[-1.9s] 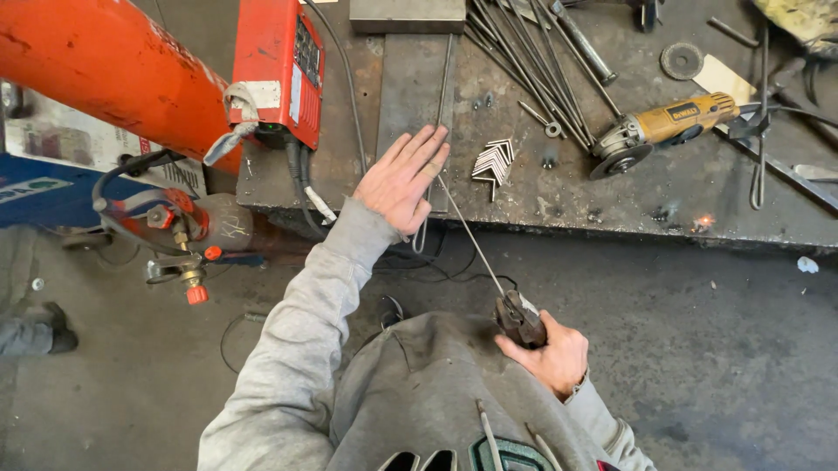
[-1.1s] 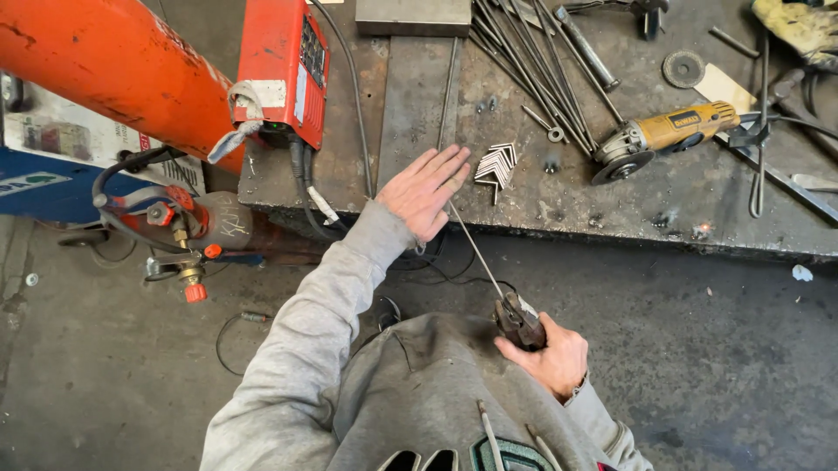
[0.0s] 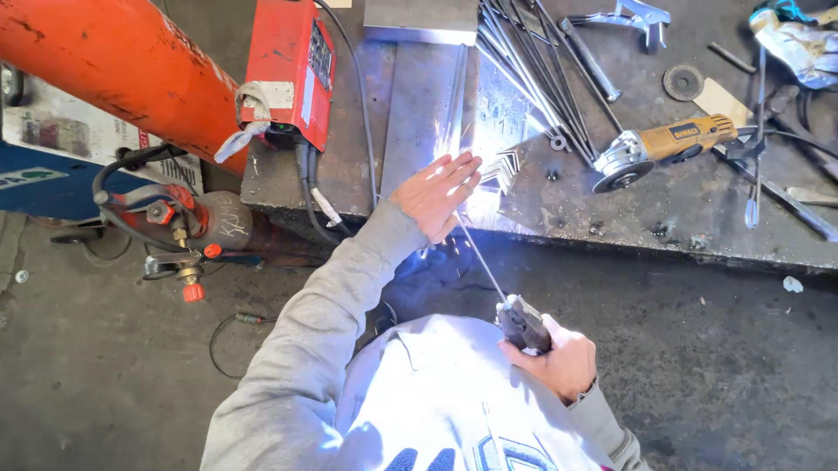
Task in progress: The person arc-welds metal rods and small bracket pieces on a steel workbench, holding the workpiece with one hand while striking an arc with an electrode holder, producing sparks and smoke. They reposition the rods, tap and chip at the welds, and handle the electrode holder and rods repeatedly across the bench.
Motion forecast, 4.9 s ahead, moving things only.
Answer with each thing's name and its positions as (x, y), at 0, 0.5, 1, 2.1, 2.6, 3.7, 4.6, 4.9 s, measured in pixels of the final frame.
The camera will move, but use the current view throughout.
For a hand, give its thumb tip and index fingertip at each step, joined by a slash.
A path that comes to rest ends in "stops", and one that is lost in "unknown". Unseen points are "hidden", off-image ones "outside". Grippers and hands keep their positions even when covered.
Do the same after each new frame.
electrode holder with welding electrode: (524, 326) (524, 323) (523, 319) (533, 321) (531, 320) (528, 318) (559, 320) (562, 322)
left hand: (453, 213)/(476, 172) (452, 214)/(478, 172) (451, 215)/(477, 172) (420, 191)/(443, 144) (434, 204)/(458, 159) (451, 219)/(475, 177) (432, 210)/(459, 156) (409, 207)/(429, 153)
right hand: (502, 344)/(528, 319) (503, 342)/(524, 316) (502, 339)/(524, 313) (513, 338)/(537, 314) (510, 337)/(534, 313) (507, 337)/(525, 304) (535, 334)/(552, 309) (537, 336)/(558, 318)

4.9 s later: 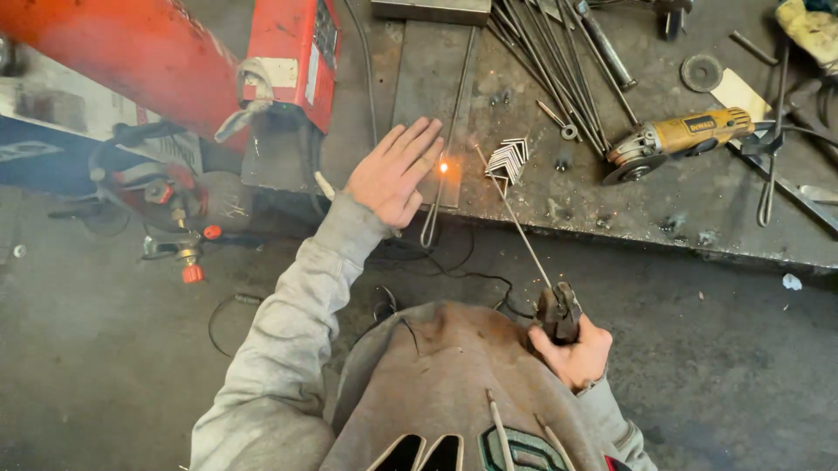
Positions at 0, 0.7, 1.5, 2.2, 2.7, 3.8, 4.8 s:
electrode holder with welding electrode: (559, 314) (569, 317) (575, 312) (571, 315) (578, 312) (575, 309) (593, 304)
loop-ended steel rod with small bracket: (449, 139) (440, 137) (422, 143) (414, 146) (401, 158) (412, 151) (438, 127)
left hand: (412, 193)/(437, 137) (409, 223)/(422, 236) (399, 237)/(401, 241) (414, 238)/(412, 239) (411, 249)/(423, 253) (471, 221)/(475, 228) (491, 206)/(494, 216)
right hand: (534, 327)/(555, 310) (544, 332)/(564, 312) (553, 329)/(572, 316) (550, 332)/(566, 311) (556, 331)/(574, 318) (551, 328)/(565, 305) (569, 320)/(583, 311)

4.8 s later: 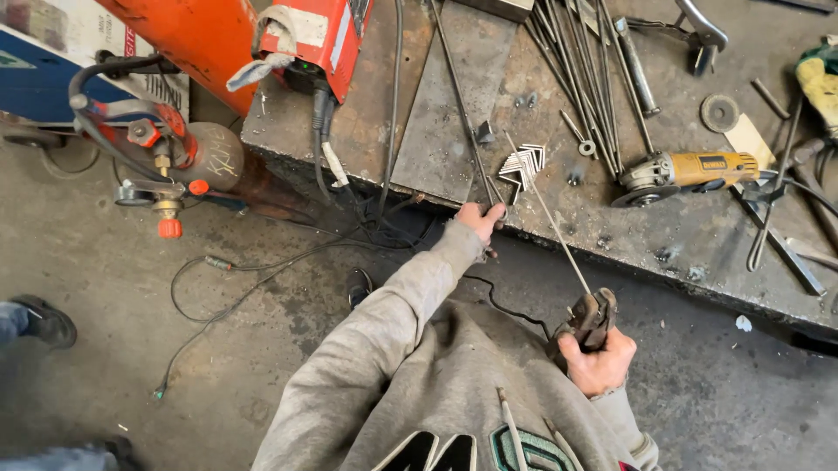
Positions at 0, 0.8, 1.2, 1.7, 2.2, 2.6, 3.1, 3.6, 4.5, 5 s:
electrode holder with welding electrode: (592, 321) (593, 317) (579, 311) (486, 308) (475, 298) (472, 298) (473, 296) stops
loop-ended steel rod with small bracket: (463, 115) (447, 107) (447, 107) (440, 100) stops
left hand: (502, 206)/(501, 216) (484, 195)/(483, 215) (489, 211)/(485, 231) (386, 165)/(388, 157) (400, 133)/(427, 64) (411, 134)/(444, 69) (416, 136)/(454, 73) (427, 150)/(470, 97) (446, 171)/(485, 128) (445, 167)/(484, 130)
right hand: (566, 332)/(580, 325) (567, 329)/(580, 320) (555, 324)/(573, 307) (461, 315)/(503, 314) (450, 304)/(492, 308) stops

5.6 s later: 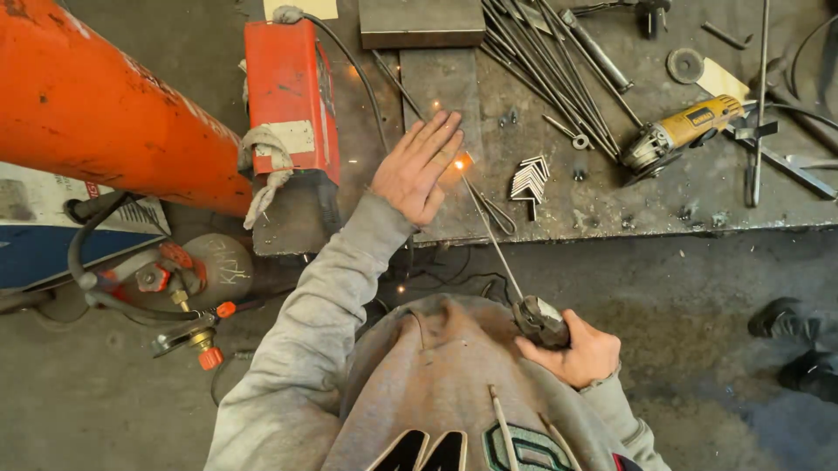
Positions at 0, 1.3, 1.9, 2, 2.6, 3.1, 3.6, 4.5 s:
left hand: (434, 183)/(457, 130) (450, 204)/(478, 151) (465, 214)/(493, 168) (464, 214)/(494, 168) (462, 213)/(494, 169) (465, 210)/(497, 168) (422, 188)/(442, 136) (441, 206)/(466, 152)

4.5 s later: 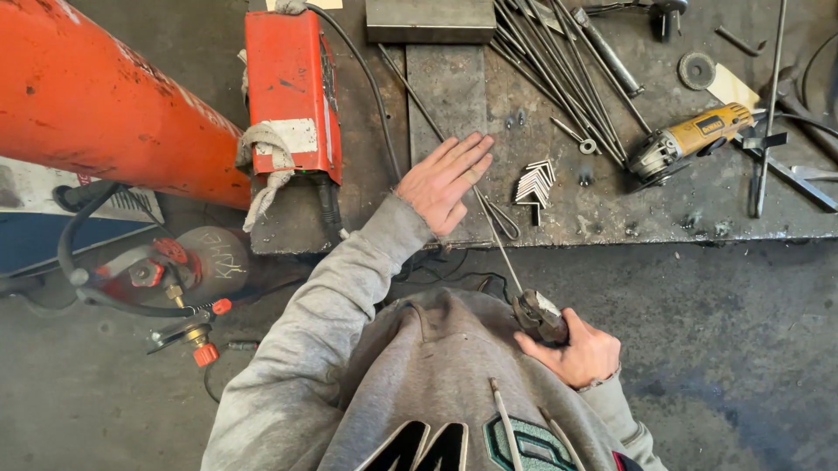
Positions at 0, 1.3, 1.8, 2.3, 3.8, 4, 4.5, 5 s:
electrode holder with welding electrode: (541, 319) (531, 316) (564, 330) (619, 325) (422, 201) (423, 201) (433, 200) (439, 204)
loop-ended steel rod with small bracket: (445, 141) (445, 141) (445, 141) (445, 141) (458, 177) (510, 210) (663, 163) (733, 174)
left hand: (457, 206)/(488, 153) (469, 218)/(503, 171) (403, 216)/(405, 168) (499, 322)/(511, 302) (417, 238)/(391, 234) (419, 236)/(393, 231) (427, 234)/(402, 234) (435, 235)/(411, 235)
right hand: (519, 336)/(561, 316) (514, 336)/(553, 321) (533, 341)/(570, 322) (592, 336)/(590, 308) (507, 235)/(513, 236) (565, 279)/(565, 291) (635, 311)/(620, 307) (661, 318)/(643, 314)

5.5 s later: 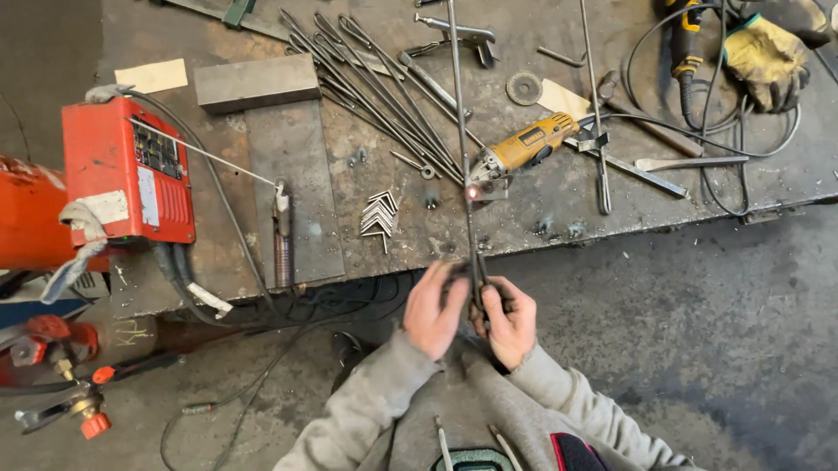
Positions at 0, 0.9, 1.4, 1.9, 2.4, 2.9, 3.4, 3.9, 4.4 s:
loop-ended steel rod with small bracket: (465, 154) (368, 193) (359, 187) (382, 182) (403, 210) (402, 215) (407, 217) stops
small steel chipping pick with ring end: (414, 164) (414, 164) (410, 162) (420, 178) (476, 221) (414, 234) (423, 233) (430, 227) (463, 225)
left hand: (463, 281)/(463, 264) (363, 315)/(368, 319) (365, 320)/(365, 323) (369, 308)/(376, 318) (388, 292)/(390, 303) (394, 291)/(389, 301) (401, 292)/(394, 304) (401, 294)/(392, 303) (380, 296)/(384, 303)
right hand: (485, 289)/(474, 288) (437, 182)/(430, 170) (421, 179)/(425, 160) (422, 185)/(428, 167) (497, 217)/(501, 211) (422, 230)/(419, 222) (432, 230)/(428, 223) (448, 226)/(444, 217) (484, 217)/(484, 211)

